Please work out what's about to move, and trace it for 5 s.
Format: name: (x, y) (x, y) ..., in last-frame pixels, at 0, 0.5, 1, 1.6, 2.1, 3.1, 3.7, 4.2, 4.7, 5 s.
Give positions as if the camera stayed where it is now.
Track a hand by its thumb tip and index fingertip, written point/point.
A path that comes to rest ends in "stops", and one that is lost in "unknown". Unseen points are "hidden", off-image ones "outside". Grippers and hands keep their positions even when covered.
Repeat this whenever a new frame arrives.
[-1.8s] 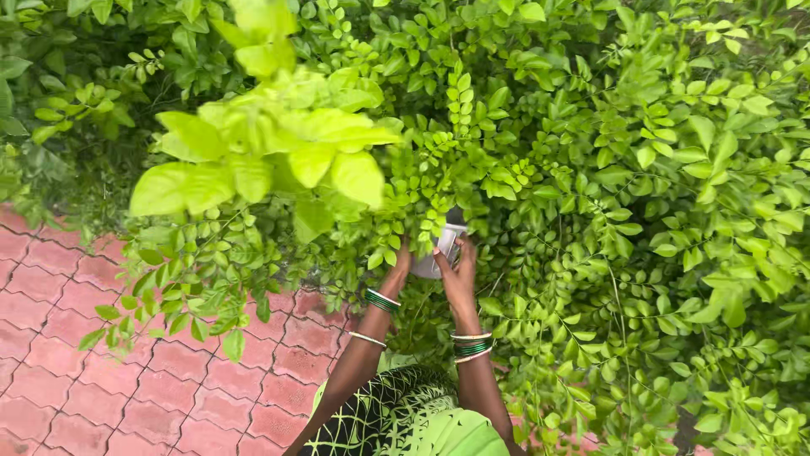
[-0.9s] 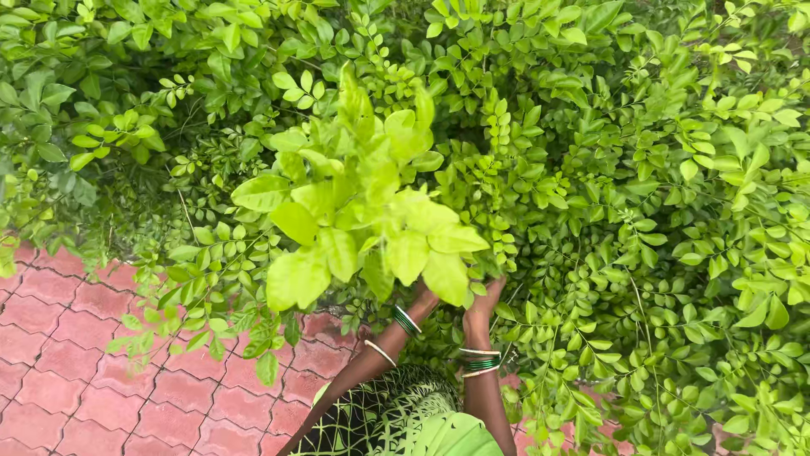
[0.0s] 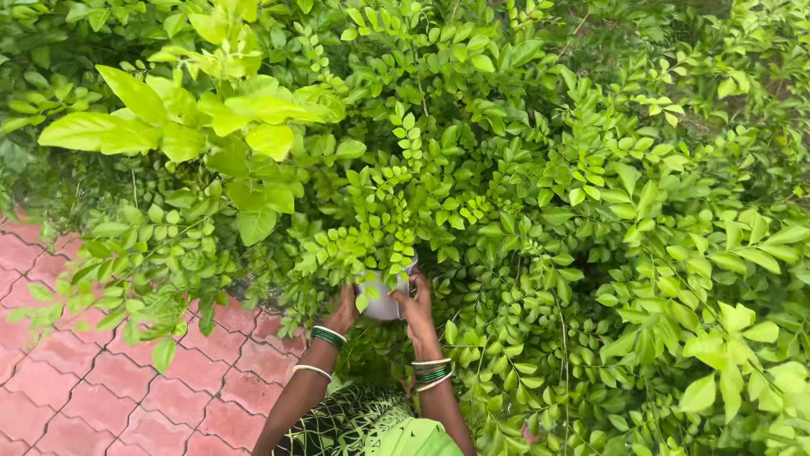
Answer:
grey plastic mug: (386, 285) (395, 278) (501, 295) (432, 286) (431, 279) (393, 284) (351, 279) (431, 286) (432, 292) (402, 305)
left hand: (358, 267)/(350, 257) (363, 277)/(361, 258) (471, 283)/(466, 278) (402, 271)/(401, 267) (406, 266)/(402, 256) (372, 269)/(368, 261) (328, 267)/(335, 267) (405, 280)/(406, 270) (403, 284)/(405, 279) (377, 290)/(369, 285)
right hand: (392, 294)/(405, 270) (396, 285)/(411, 285) (510, 307)/(525, 312) (445, 292)/(454, 294) (442, 287)/(448, 285) (405, 289)/(407, 284) (364, 287)/(368, 275) (440, 298)/(443, 291) (446, 307)/(448, 298) (415, 317)/(421, 300)

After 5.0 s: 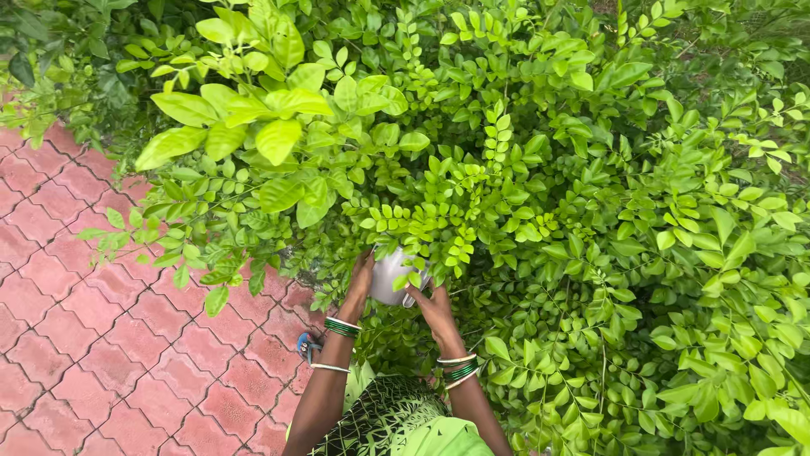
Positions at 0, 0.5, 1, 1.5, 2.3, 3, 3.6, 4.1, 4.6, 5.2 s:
grey plastic mug: (396, 272) (388, 269) (421, 248) (414, 227) (385, 193) (396, 190) (473, 225) (392, 173) (465, 211) (464, 206)
left hand: (376, 252)/(369, 246) (372, 253)/(365, 238) (419, 263)/(389, 227) (416, 245)/(381, 210) (379, 208)/(359, 172) (388, 216)/(382, 173) (453, 189)/(465, 202) (368, 141)/(372, 143) (444, 182)/(448, 188) (445, 176)/(448, 181)
right hand: (406, 287)/(417, 272) (400, 284)/(404, 277) (435, 271)/(445, 263) (431, 246)/(442, 235) (399, 214)/(409, 205) (396, 203)/(405, 208) (478, 231)/(494, 243) (383, 185)/(415, 185) (454, 220)/(492, 222) (453, 219)/(484, 223)

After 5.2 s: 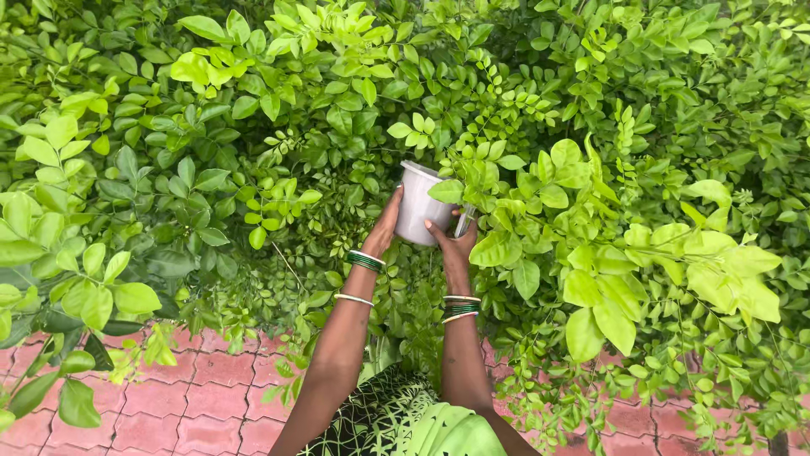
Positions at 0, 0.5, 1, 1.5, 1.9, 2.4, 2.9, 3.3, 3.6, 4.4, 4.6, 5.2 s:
grey plastic mug: (429, 205) (319, 215) (368, 217) (395, 222) (352, 231) (384, 226) (459, 219) (445, 212) (435, 213) (434, 210) (429, 212) (386, 236)
left hand: (398, 188)/(402, 190) (284, 211)/(289, 207) (335, 212)/(334, 210) (368, 211)/(358, 208) (322, 229)/(317, 226) (357, 216)/(347, 209) (437, 203)/(429, 201) (422, 196)/(412, 194) (412, 198)/(403, 193) (408, 195)/(402, 194) (400, 197)/(395, 194) (343, 264)/(338, 255)
right hand: (426, 223)/(455, 211) (323, 239)/(344, 216) (370, 238)/(395, 212) (396, 237)/(420, 223) (355, 253)/(376, 231) (384, 249)/(408, 229) (458, 239)/(483, 228) (444, 231)/(469, 217) (434, 231)/(458, 219) (431, 229)/(455, 218) (424, 230)/(448, 218) (389, 260)/(395, 246)

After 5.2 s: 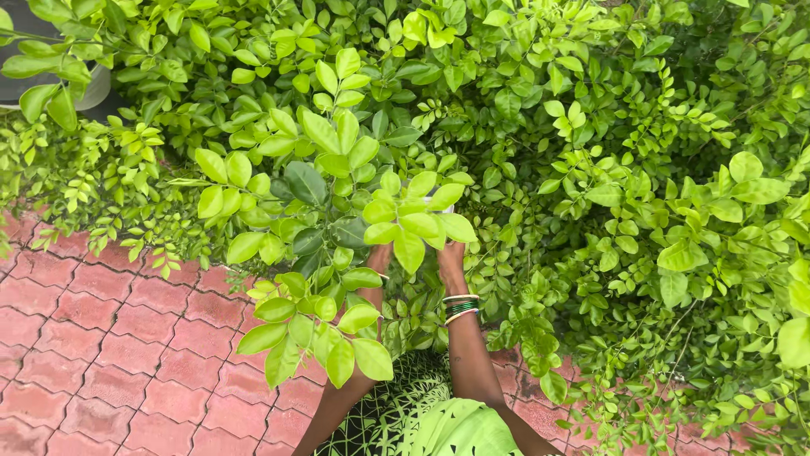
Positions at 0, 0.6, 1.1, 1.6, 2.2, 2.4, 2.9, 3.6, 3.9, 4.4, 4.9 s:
grey plastic mug: (428, 206) hidden hidden (264, 237) (234, 241) (234, 238) (260, 220) (301, 206) (333, 203) (350, 226) (371, 225)
left hand: (383, 227)/(377, 219) (325, 251)/(318, 243) (270, 248)/(269, 241) (228, 233)/(233, 230) (196, 231)/(206, 229) (196, 228)/(208, 224) (228, 209)/(235, 207) (273, 221)/(280, 218) (306, 220)/(317, 216) (357, 218)/(370, 215) (361, 230)/(371, 227)
right hand: (429, 230)/(436, 218) (370, 252)/(374, 244) (332, 248)/(337, 230) (275, 251)/(282, 233) (243, 255)/(259, 233) (241, 251)/(259, 231) (275, 222)/(283, 208) (299, 250)/(305, 233) (338, 236)/(342, 225) (373, 242)/(391, 234) (385, 240)/(401, 234)

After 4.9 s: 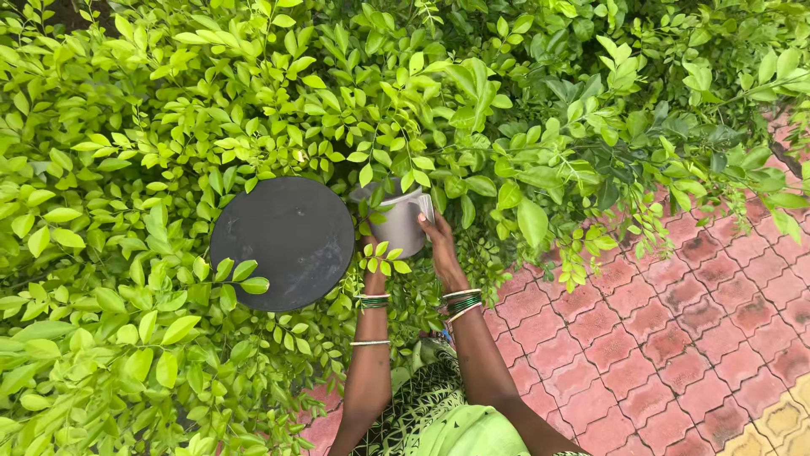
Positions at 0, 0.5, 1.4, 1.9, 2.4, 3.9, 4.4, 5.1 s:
grey plastic mug: (395, 219) (378, 213) (375, 233) (383, 252) (354, 301) (224, 263) (187, 291) (100, 342)
left hand: (388, 230)/(391, 223) (380, 212)/(380, 205) (370, 222)/(368, 212) (355, 259)/(362, 248) (314, 299)/(304, 281) (181, 270)/(182, 257) (134, 297)/(147, 283) (40, 355)/(76, 323)
right hand: (422, 220)/(424, 210) (405, 212)/(411, 198) (407, 226)/(408, 214) (410, 253)/(411, 243) (369, 328)/(377, 308) (257, 271)/(259, 253) (201, 302)/(218, 273) (103, 363)/(115, 323)

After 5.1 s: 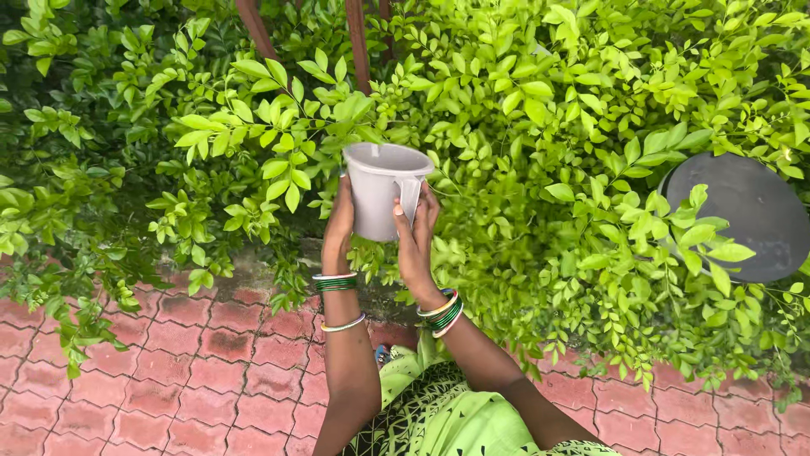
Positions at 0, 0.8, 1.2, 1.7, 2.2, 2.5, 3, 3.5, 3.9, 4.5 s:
grey plastic mug: (385, 193) (471, 202) (485, 204) (403, 200) (462, 208) (482, 214) (468, 220) (542, 250) (543, 247) (471, 221)
left hand: (343, 177)/(364, 170) (437, 186)/(439, 181) (451, 183)/(450, 180) (371, 188)/(382, 189) (435, 186)/(430, 184) (457, 191)/(455, 190) (443, 201)/(443, 195) (515, 227)/(507, 213) (514, 224)/(508, 215) (441, 209)/(439, 199)
right hand: (398, 208)/(412, 185) (497, 206)/(504, 201) (507, 206)/(520, 195) (421, 202)/(437, 186) (484, 207)/(490, 204) (503, 214)/(509, 209) (487, 221)/(496, 213) (567, 254)/(570, 247) (565, 253)/(572, 247) (489, 229)/(497, 217)

